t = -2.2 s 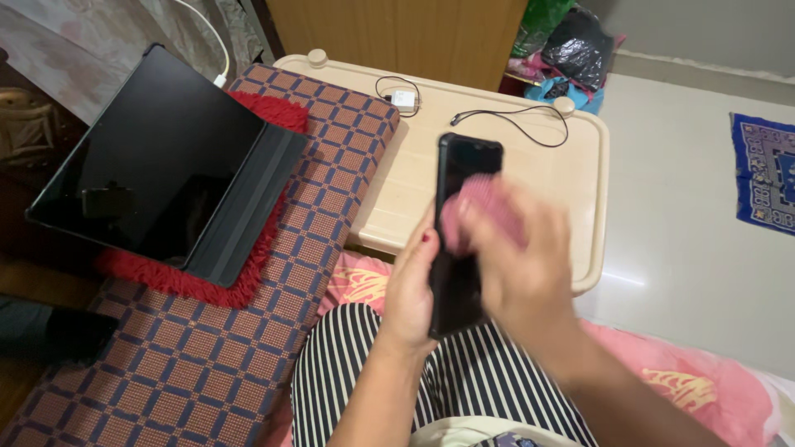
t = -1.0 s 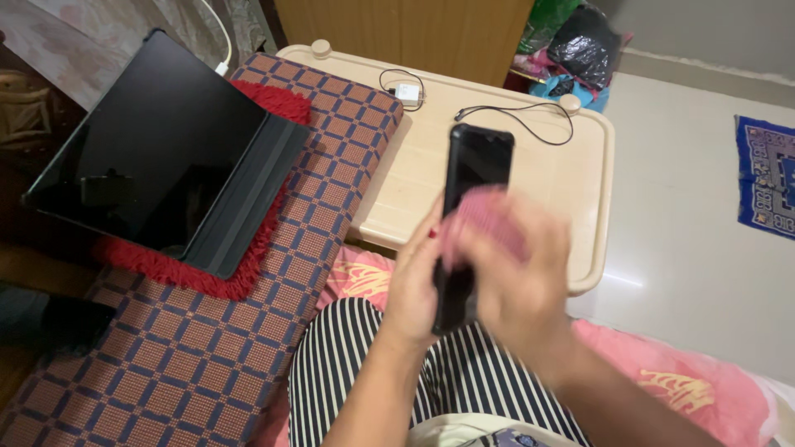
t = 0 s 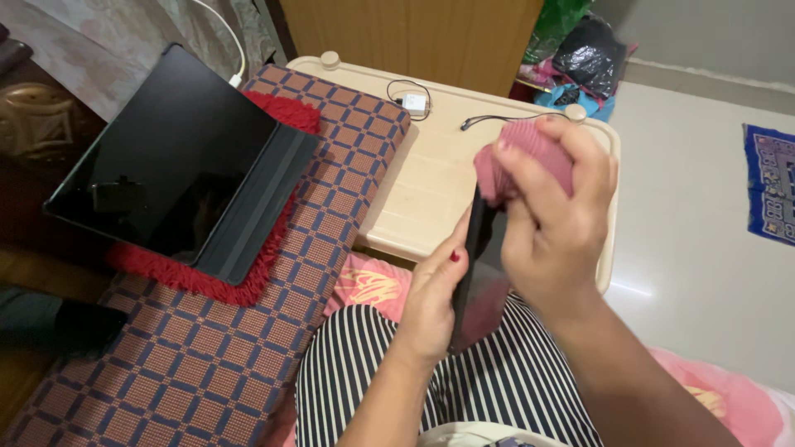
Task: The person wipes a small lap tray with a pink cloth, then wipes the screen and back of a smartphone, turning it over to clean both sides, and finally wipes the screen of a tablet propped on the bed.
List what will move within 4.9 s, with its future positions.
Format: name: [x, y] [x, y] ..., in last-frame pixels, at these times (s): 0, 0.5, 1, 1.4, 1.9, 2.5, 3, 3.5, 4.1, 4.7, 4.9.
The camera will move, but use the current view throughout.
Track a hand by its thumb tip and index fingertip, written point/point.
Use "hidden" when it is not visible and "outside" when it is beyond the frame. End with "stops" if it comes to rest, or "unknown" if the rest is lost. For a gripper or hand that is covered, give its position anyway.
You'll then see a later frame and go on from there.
black smartphone: [483, 255] [463, 233] [448, 220] [457, 229] [465, 234] [475, 244] [445, 229] [463, 242] [474, 244] [468, 240] [461, 241]
pink cloth: [524, 159] [490, 222] [475, 282] [491, 235] [495, 161] [476, 205] [460, 326] [529, 221] [535, 216] [529, 258] [529, 288]
left hand: [460, 248]/[478, 205] [432, 235]/[455, 190] [410, 220]/[438, 178] [419, 226]/[445, 186] [421, 227]/[456, 188] [441, 239]/[465, 201] [407, 226]/[431, 182] [429, 239]/[457, 194] [444, 244]/[468, 198] [434, 237]/[464, 197] [425, 234]/[452, 199]
right hand: [510, 203]/[501, 176] [493, 246]/[473, 231] [485, 296]/[454, 282] [505, 257]/[473, 236] [500, 192]/[474, 163] [474, 233]/[451, 213] [470, 354]/[430, 343] [541, 248]/[513, 207] [540, 246]/[507, 211] [536, 284]/[507, 258] [543, 312]/[512, 280]

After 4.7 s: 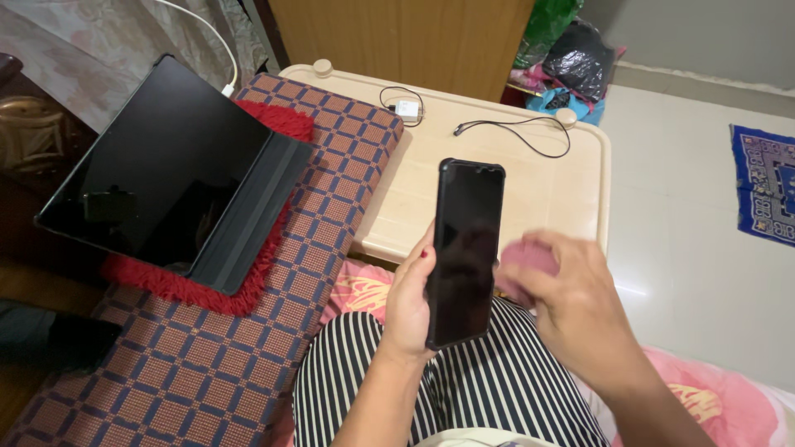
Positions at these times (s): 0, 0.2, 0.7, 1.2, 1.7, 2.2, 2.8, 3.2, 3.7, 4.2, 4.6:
black smartphone: [465, 252] [458, 252] [459, 254] [464, 252] [452, 250] [478, 274] [481, 269] [456, 252] [460, 263] [443, 249] [478, 273]
pink cloth: [525, 268] [526, 299] [491, 275] [485, 313] [486, 294] [498, 203] [524, 197] [460, 335] [507, 222] [486, 315] [482, 234]
left hand: [430, 249]/[459, 209] [422, 246]/[448, 211] [422, 248]/[447, 213] [435, 250]/[455, 210] [420, 249]/[445, 210] [455, 265]/[480, 224] [455, 264]/[477, 225] [422, 255]/[443, 218] [421, 254]/[453, 219] [407, 244]/[435, 202] [453, 258]/[471, 222]
right hand: [533, 294]/[504, 269] [540, 323]/[509, 291] [502, 297]/[482, 274] [490, 327]/[475, 311] [501, 314]/[478, 295] [503, 219]/[497, 195] [516, 207]/[511, 179] [470, 361]/[441, 344] [512, 237]/[490, 219] [495, 333]/[465, 315] [490, 253]/[469, 235]

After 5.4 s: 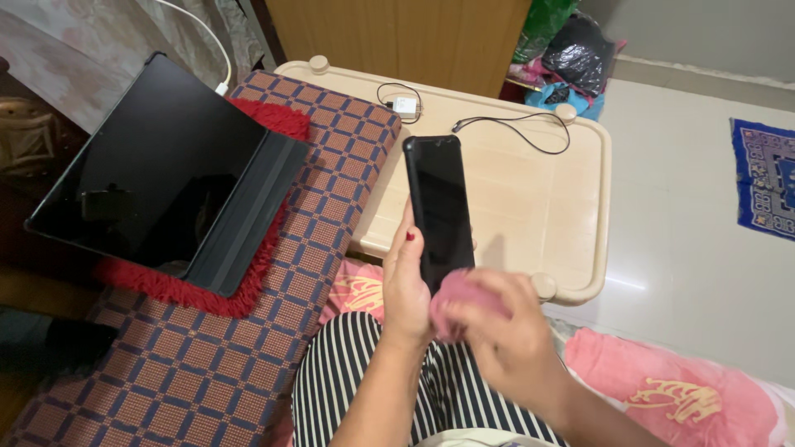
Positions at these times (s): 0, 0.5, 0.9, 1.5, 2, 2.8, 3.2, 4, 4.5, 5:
black smartphone: [441, 221] [458, 245] [490, 258] [498, 280] [456, 225] [409, 229] [401, 236] [468, 263] [464, 265] [464, 269]
pink cloth: [466, 302] [527, 266] [536, 249] [522, 224] [499, 240] [505, 301] [505, 277] [517, 276] [522, 289] [517, 305]
left hand: [416, 228]/[427, 186] [415, 235]/[452, 206] [488, 245]/[450, 218] [508, 312]/[502, 244] [469, 252]/[468, 197] [392, 243]/[409, 184] [374, 244]/[398, 200] [486, 294]/[461, 229] [492, 295]/[455, 233] [492, 295]/[451, 234]
right hand: [474, 317]/[455, 300] [524, 258]/[518, 230] [530, 255]/[528, 221] [513, 240]/[511, 204] [494, 241]/[494, 209] [511, 318]/[500, 300] [505, 299]/[500, 278] [496, 274]/[490, 252] [505, 281]/[492, 271] [506, 280]/[494, 273]

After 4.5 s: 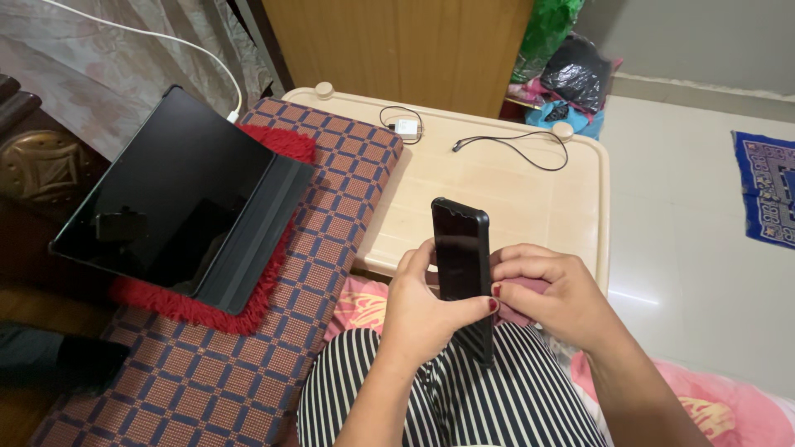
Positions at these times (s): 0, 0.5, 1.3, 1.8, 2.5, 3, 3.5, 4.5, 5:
black smartphone: [463, 276] [463, 279] [456, 284] [472, 284] [504, 247] [526, 242] [531, 241] [510, 197] [508, 180]
pink cloth: [520, 298] [516, 314] [503, 324] [519, 317] [546, 284] [583, 260] stops
left hand: [490, 304]/[453, 244] [491, 304]/[450, 246] [484, 302]/[441, 257] [491, 276]/[459, 265] [530, 252]/[488, 236] [555, 243]/[510, 227] [560, 244]/[512, 225] [470, 237]/[468, 235] [469, 258]/[463, 252]
right hand: [504, 290]/[492, 281] [505, 290]/[493, 283] [498, 290]/[487, 287] [508, 273]/[493, 274] [553, 242]/[547, 237] [551, 223]/[534, 226] [562, 214]/[528, 219] [534, 165]/[517, 174] [506, 174]/[540, 161]

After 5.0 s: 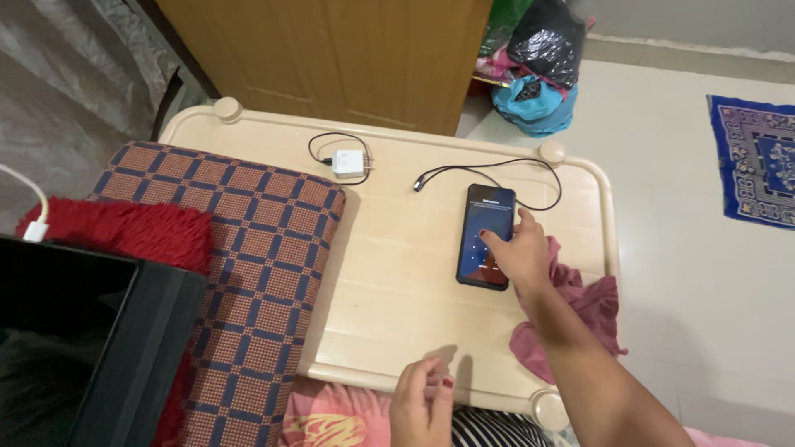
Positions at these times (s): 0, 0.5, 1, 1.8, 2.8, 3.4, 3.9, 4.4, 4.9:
black smartphone: [486, 236] [486, 236] [486, 236] [486, 236] [486, 236] [484, 235] [372, 183] [394, 191] [393, 191]
left hand: [448, 375]/[439, 358] [446, 349]/[426, 316] [444, 348]/[423, 323] [443, 349]/[421, 324] stops
right hand: [484, 232]/[524, 208] [498, 260]/[529, 213] [525, 257]/[531, 233] [481, 288]/[491, 253] [482, 279]/[493, 252] [457, 245]/[516, 199] [355, 183]/[417, 155] [371, 204]/[414, 152] [379, 186]/[426, 145]

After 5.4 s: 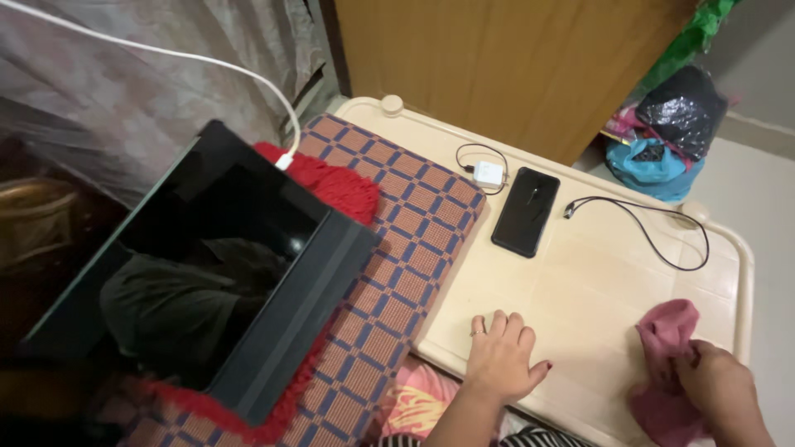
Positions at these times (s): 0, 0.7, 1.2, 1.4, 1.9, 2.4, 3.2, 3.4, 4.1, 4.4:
pink cloth: [671, 366] [363, 355] [285, 332] [283, 322] [280, 321] [286, 310] [202, 263] [265, 196] [100, 294] [194, 190]
left hand: [551, 365]/[527, 334] [358, 359]/[386, 342] [168, 404]/[170, 380] [128, 392]/[127, 356] [84, 367]/[94, 322] [119, 374]/[154, 319] [100, 352]/[123, 310] [105, 353]/[125, 311] [41, 391]/[109, 307] [36, 398]/[110, 305]
right hand: [671, 345]/[687, 341] [411, 397]/[399, 351] [305, 322]/[285, 294] [308, 337]/[282, 303] [308, 344]/[290, 305] [315, 335]/[303, 304] [240, 278]/[219, 265] [278, 222]/[262, 191] [122, 339]/[74, 318] [235, 224]/[186, 179]

